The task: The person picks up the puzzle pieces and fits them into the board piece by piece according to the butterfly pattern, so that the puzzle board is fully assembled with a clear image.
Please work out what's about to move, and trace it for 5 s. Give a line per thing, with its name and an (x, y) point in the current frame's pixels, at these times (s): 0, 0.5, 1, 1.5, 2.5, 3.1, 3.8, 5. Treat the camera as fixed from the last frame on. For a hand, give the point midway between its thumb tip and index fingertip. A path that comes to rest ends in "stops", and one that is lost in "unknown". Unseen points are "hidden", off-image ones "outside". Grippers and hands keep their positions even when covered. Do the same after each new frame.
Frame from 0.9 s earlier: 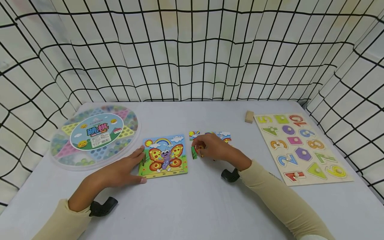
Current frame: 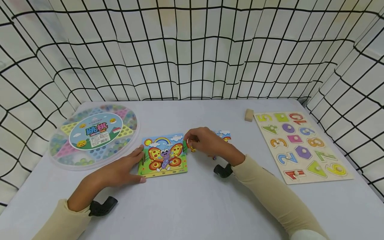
green and yellow left-wing puzzle piece: (188, 147) (178, 145) (168, 149) (151, 153) stops
right hand: (180, 143) (170, 142) (159, 144) (148, 146) (143, 148) (144, 152) (143, 151) (190, 141)

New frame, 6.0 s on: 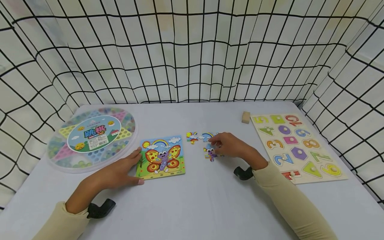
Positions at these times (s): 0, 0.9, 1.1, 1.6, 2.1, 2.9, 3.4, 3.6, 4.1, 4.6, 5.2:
purple butterfly-face puzzle piece: (211, 153) (209, 153) (209, 154) (207, 152) (196, 148) (165, 153) (161, 153) stops
right hand: (204, 146) (201, 148) (201, 149) (198, 146) (188, 141) (160, 146) (153, 146) (153, 146) (151, 149) stops

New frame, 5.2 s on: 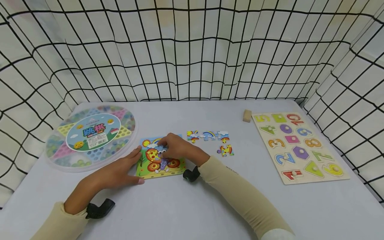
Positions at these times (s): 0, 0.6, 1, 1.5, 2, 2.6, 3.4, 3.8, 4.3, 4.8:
right hand: (152, 150) (153, 152) (152, 152) (160, 141) (172, 138) (187, 137) (209, 139) (216, 141) (218, 144) (219, 148)

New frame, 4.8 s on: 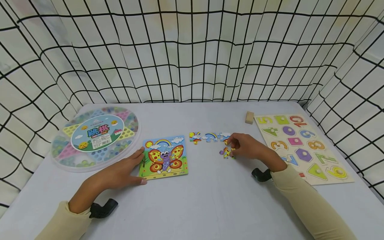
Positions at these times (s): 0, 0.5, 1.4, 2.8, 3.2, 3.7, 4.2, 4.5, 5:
yellow right-wing puzzle piece: (227, 152) (228, 151) (207, 145) (175, 152) stops
right hand: (222, 149) (221, 148) (197, 143) (165, 149) stops

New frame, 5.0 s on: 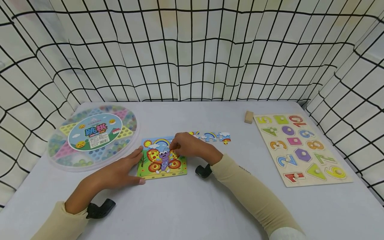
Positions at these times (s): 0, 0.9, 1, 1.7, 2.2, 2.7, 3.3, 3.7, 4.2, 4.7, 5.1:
sun puzzle piece: (195, 135) (195, 135) (195, 135) (195, 135) (194, 136) (194, 136) (188, 134) (177, 134) (164, 137) (157, 139) (152, 142)
right hand: (164, 151) (171, 138) (174, 136) (185, 134) (184, 136) (185, 132) (179, 129) (169, 129) (156, 133) (148, 134) (145, 138)

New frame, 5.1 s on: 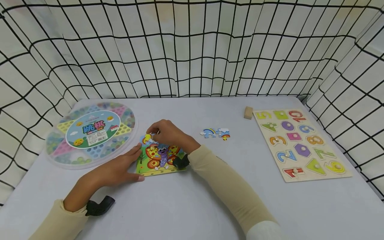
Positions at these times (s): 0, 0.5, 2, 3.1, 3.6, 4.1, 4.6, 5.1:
right hand: (144, 136) (141, 136) (142, 141) (168, 127) (188, 125) (200, 127) (201, 131) (202, 128)

